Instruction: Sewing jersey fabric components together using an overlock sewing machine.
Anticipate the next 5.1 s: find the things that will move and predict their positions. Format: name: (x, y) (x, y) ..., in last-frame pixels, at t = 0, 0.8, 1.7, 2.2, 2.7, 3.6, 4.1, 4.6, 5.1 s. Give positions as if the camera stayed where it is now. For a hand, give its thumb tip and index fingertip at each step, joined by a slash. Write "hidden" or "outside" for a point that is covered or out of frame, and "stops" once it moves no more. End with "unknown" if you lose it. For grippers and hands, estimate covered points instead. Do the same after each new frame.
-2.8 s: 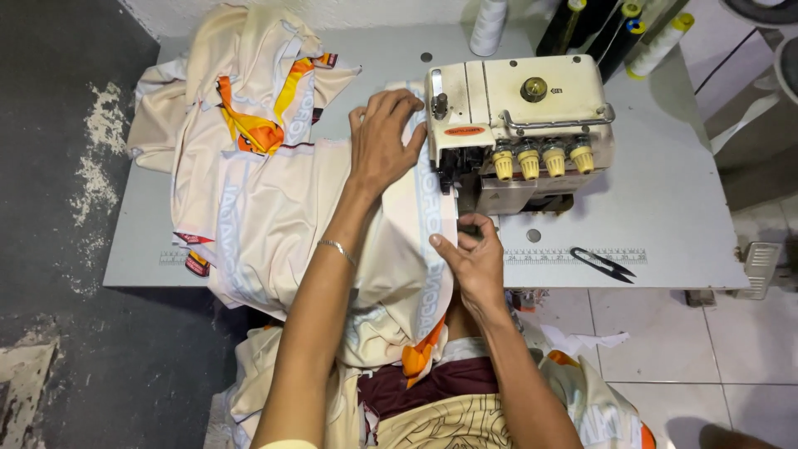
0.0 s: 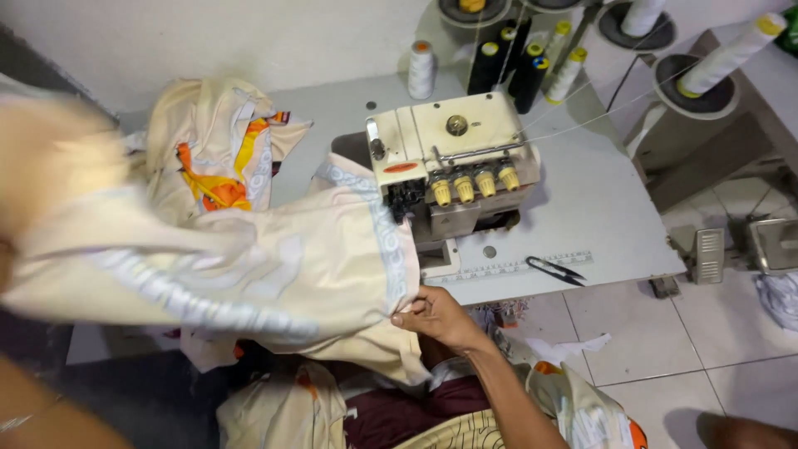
cream jersey with orange trim: (243, 259) (289, 273) (294, 259) (303, 259) (312, 254) (300, 245) (301, 248) (303, 249) (297, 244)
right hand: (392, 321)/(389, 309) (418, 318)/(408, 317) (419, 250)/(410, 263) (417, 257)/(415, 268) (419, 263)/(417, 270) (423, 255)/(418, 264) (402, 283)/(416, 291) (402, 270)/(405, 262) (401, 292)/(407, 283)

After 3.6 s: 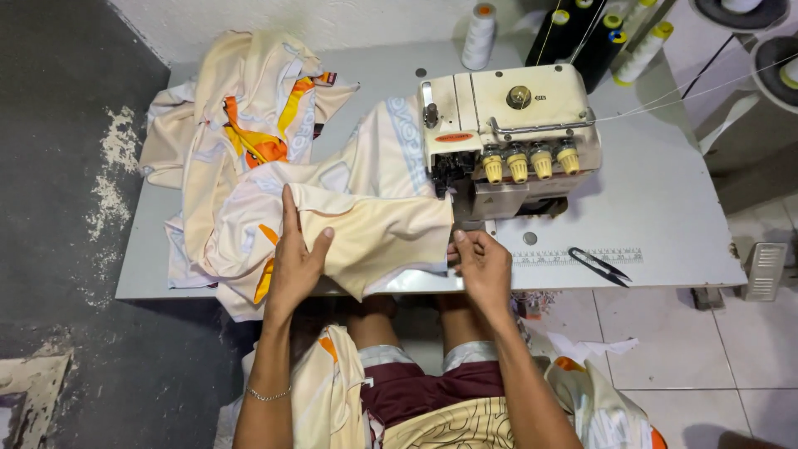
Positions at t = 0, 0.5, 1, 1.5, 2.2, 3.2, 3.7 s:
cream jersey with orange trim: (337, 210) (337, 213) (338, 214) (333, 209) (324, 206) (301, 197) (298, 215)
left hand: (330, 233)/(283, 188) (312, 247)/(275, 204) (317, 248)/(277, 205) (315, 240)/(270, 196) (431, 226)/(429, 215) (412, 170)/(411, 138) (398, 180)/(378, 144)
right hand: (459, 234)/(452, 242) (434, 259)/(447, 269) (435, 247)/(438, 239) (432, 268)/(438, 260) (440, 260)/(444, 259) (459, 215)/(452, 214) (443, 225)/(436, 238)

